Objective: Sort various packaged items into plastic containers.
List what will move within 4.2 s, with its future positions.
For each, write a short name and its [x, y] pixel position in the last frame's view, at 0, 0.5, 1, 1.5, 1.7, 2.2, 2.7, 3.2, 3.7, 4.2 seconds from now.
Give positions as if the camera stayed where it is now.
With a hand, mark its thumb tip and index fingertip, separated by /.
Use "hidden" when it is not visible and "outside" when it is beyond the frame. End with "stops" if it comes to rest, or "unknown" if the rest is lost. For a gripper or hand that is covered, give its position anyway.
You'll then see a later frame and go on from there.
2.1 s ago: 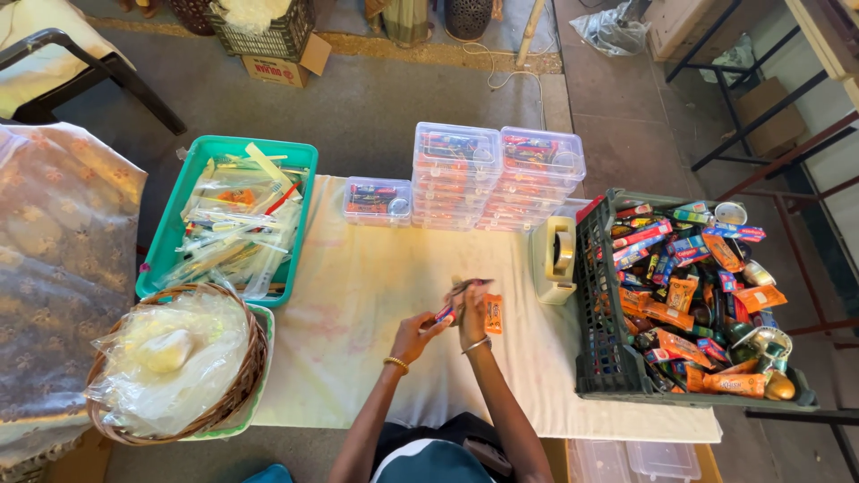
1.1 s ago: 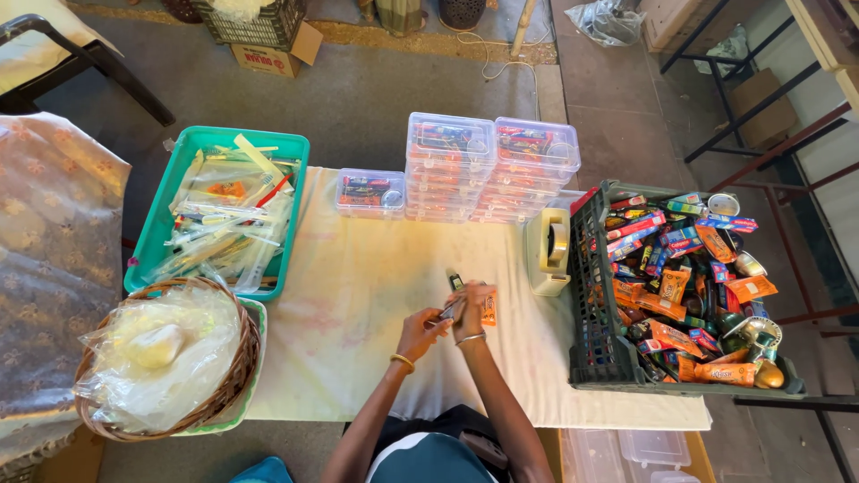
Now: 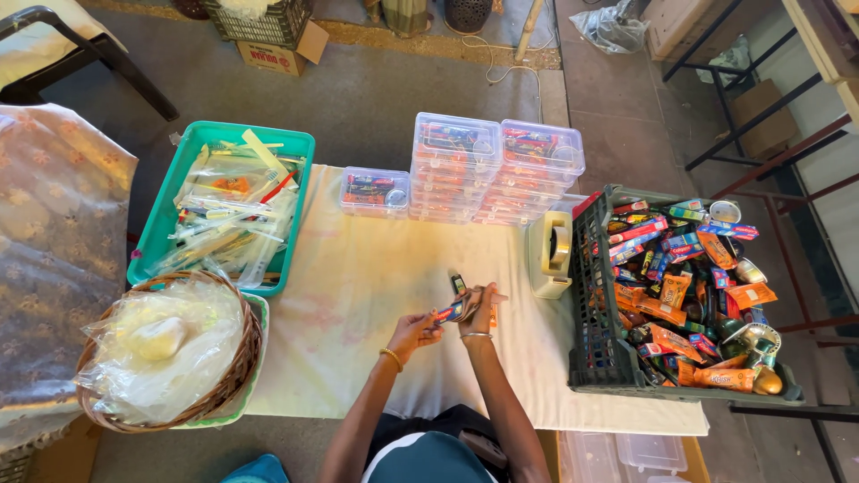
small blue and red toothpaste box: [448, 313] [443, 314] [453, 300] [441, 316] [439, 311] [447, 308] [439, 283] [418, 303] [428, 308] [417, 307]
brown wiping cloth: [471, 302] [470, 307] [441, 308] [477, 292] [468, 299] [453, 301] [434, 305] [433, 315] [440, 313] [429, 312]
left hand: [435, 312]/[441, 322] [425, 306]/[433, 325] [431, 313]/[439, 328] [423, 306]/[424, 318] [427, 306]/[423, 308] [445, 328]/[442, 315] [430, 311]/[411, 291] [422, 304]/[423, 291] [422, 301]/[425, 289] [421, 299]/[416, 300]
right hand: [487, 281]/[473, 286] [482, 279]/[477, 287] [449, 283]/[450, 298] [478, 278]/[472, 293] [462, 282]/[460, 292] [472, 280]/[460, 291] [434, 291]/[432, 297] [415, 328]/[428, 325] [425, 326]/[436, 329] [416, 323]/[429, 309]

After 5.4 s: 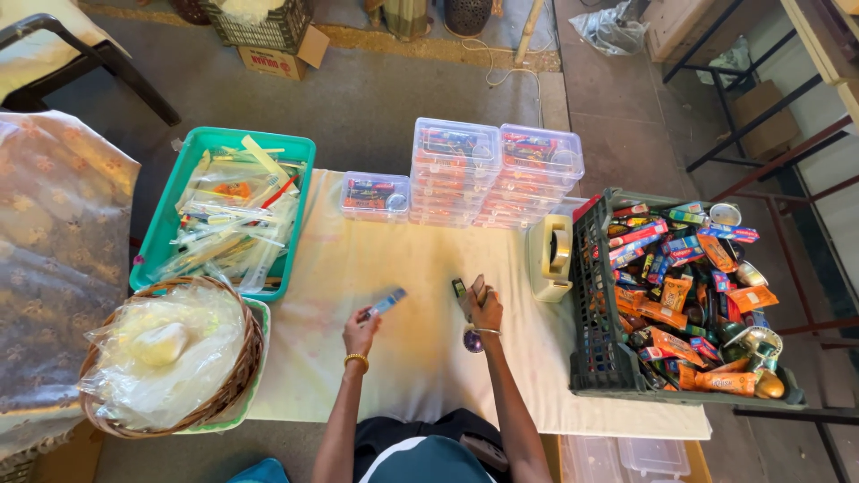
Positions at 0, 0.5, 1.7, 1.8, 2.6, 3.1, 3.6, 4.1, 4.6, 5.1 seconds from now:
small blue and red toothpaste box: [384, 305] [359, 298] stops
small dark green bottle: [459, 290] hidden hidden hidden [412, 310] [411, 306] [432, 305] [419, 274] [397, 301] hidden
brown wiping cloth: [476, 291] [447, 288] [416, 307] [419, 302] [423, 303] [429, 313] [448, 285] [443, 280] [422, 295] [424, 304]
left hand: [382, 313]/[377, 308] [394, 320]/[386, 308] [421, 311]/[423, 311] [422, 310]/[422, 307] [416, 299]/[416, 307] [400, 291]/[405, 299] [414, 299]/[417, 294] [414, 297]/[409, 284] [402, 295]/[405, 289] [424, 314]/[427, 314]
right hand: [464, 290]/[476, 292] [442, 309]/[458, 287] [425, 305]/[425, 289] [430, 302]/[431, 293] [429, 296]/[439, 306] [426, 308]/[428, 318] [454, 282]/[454, 295] [448, 284]/[440, 287] [430, 298]/[427, 282] [430, 300]/[430, 293]

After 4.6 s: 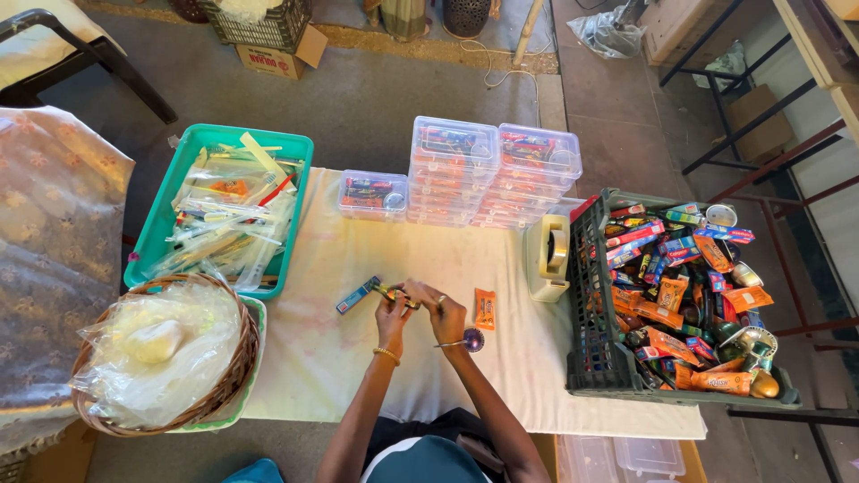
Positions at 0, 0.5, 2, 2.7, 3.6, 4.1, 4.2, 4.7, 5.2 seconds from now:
small dark green bottle: [396, 297] hidden [414, 309] [426, 316] [427, 312] [437, 316] [442, 314] [432, 318] [431, 271]
brown wiping cloth: [420, 293] [422, 301] [437, 298] [443, 283] [438, 293] [451, 285] [456, 287] [450, 284] [425, 289]
left hand: [399, 293]/[403, 287] [422, 312]/[424, 312] [413, 311]/[417, 297] [422, 309]/[427, 310] [427, 316]/[422, 309] [425, 309]/[442, 328] [427, 314]/[442, 327] [421, 316]/[431, 331] [419, 308]/[411, 311]
right hand: [428, 295]/[425, 279] [428, 298]/[428, 291] [448, 286]/[448, 301] [458, 281]/[448, 282] [448, 288]/[435, 288] [459, 281]/[443, 286] [460, 283]/[444, 289] [452, 283]/[439, 290] [430, 289]/[419, 296]

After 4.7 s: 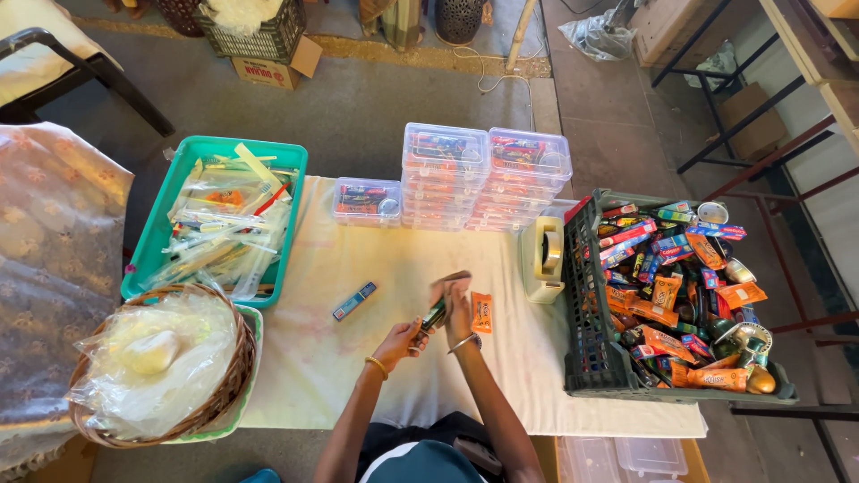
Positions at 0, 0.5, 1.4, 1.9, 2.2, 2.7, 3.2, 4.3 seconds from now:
small dark green bottle: [431, 319] [428, 273] [399, 300] [429, 321] [409, 303] [408, 302] [418, 310] [360, 308]
brown wiping cloth: [448, 286] [423, 291] [412, 306] [429, 328] [418, 321] [421, 321] [435, 305] [472, 302]
left hand: [420, 318]/[430, 332] [418, 310]/[410, 314] [406, 297]/[400, 294] [421, 311]/[421, 298] [409, 295]/[409, 292] [411, 300]/[410, 294] [406, 305]/[405, 299] [366, 328]/[340, 312]
right hand: [450, 285]/[438, 292] [428, 291]/[418, 298] [414, 309]/[421, 295] [426, 306]/[425, 307] [418, 306]/[420, 309] [423, 302]/[426, 313] [445, 290]/[431, 308] [470, 308]/[487, 302]

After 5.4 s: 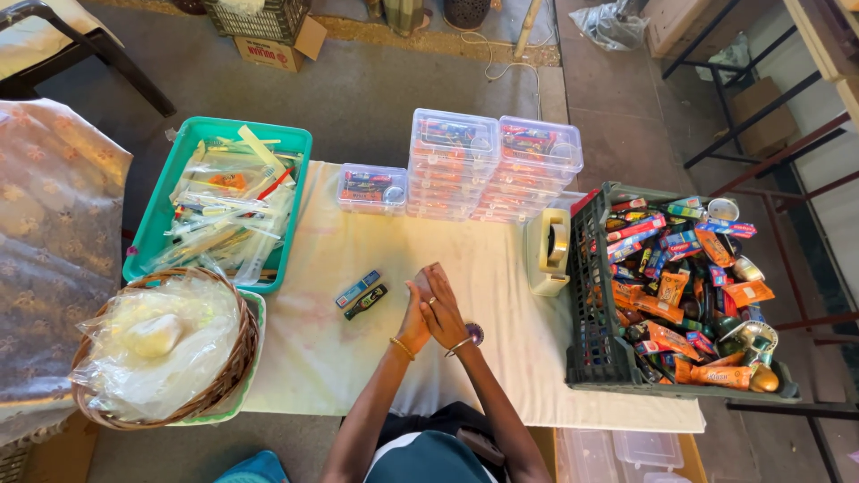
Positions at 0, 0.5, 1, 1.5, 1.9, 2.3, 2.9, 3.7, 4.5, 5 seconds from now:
small orange tube: hidden [404, 278] [422, 319] [420, 283] [415, 322] [433, 307] [426, 306] [427, 311] [412, 309] [425, 318]
brown wiping cloth: [424, 282] [409, 290] [427, 290] [427, 293] [427, 296] [455, 283] [444, 285] [429, 288] [415, 294] [429, 290]
left hand: [401, 282]/[436, 276] [382, 279]/[420, 274] [409, 284]/[438, 297] [383, 279]/[419, 276] [419, 294]/[427, 297] [432, 308]/[434, 295] [426, 293]/[430, 275] [410, 279]/[442, 278] [393, 284]/[428, 287] [402, 285]/[439, 287]
right hand: [429, 296]/[428, 275] [415, 300]/[408, 283] [432, 286]/[427, 282] [398, 310]/[396, 288] [418, 298]/[425, 286] [466, 284]/[451, 288] [437, 289]/[416, 279] [439, 291]/[447, 275] [427, 300]/[425, 280] [433, 292]/[436, 275]

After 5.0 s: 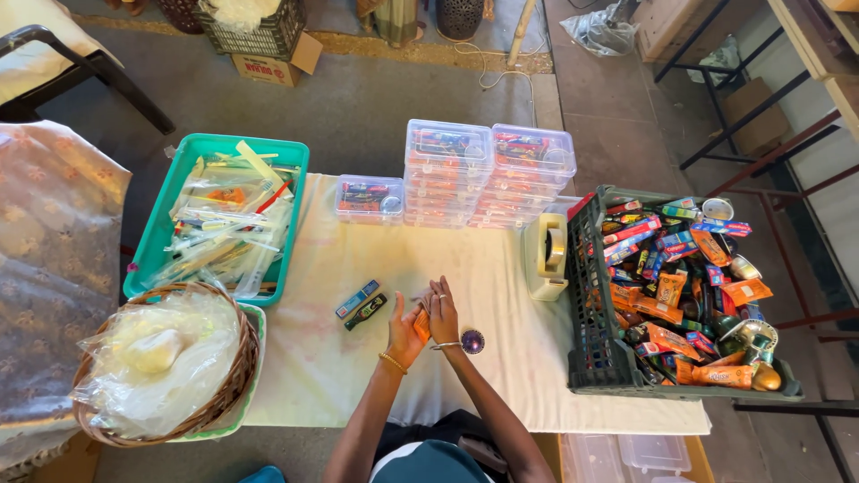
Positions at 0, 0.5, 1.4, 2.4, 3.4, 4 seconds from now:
small orange tube: [421, 323] [405, 312] [415, 292] [420, 298] [422, 310] hidden
brown wiping cloth: [425, 297] [419, 296] [406, 295] hidden [441, 296] hidden
left hand: [399, 292]/[435, 293] [389, 292]/[424, 296] [385, 288]/[418, 285] [381, 294]/[420, 288] [418, 310]/[406, 305] [396, 296]/[424, 289]
right hand: [430, 298]/[432, 281] [402, 317]/[402, 304] [412, 308]/[413, 286] [404, 315]/[400, 297] [439, 295]/[440, 299] [420, 312]/[415, 292]

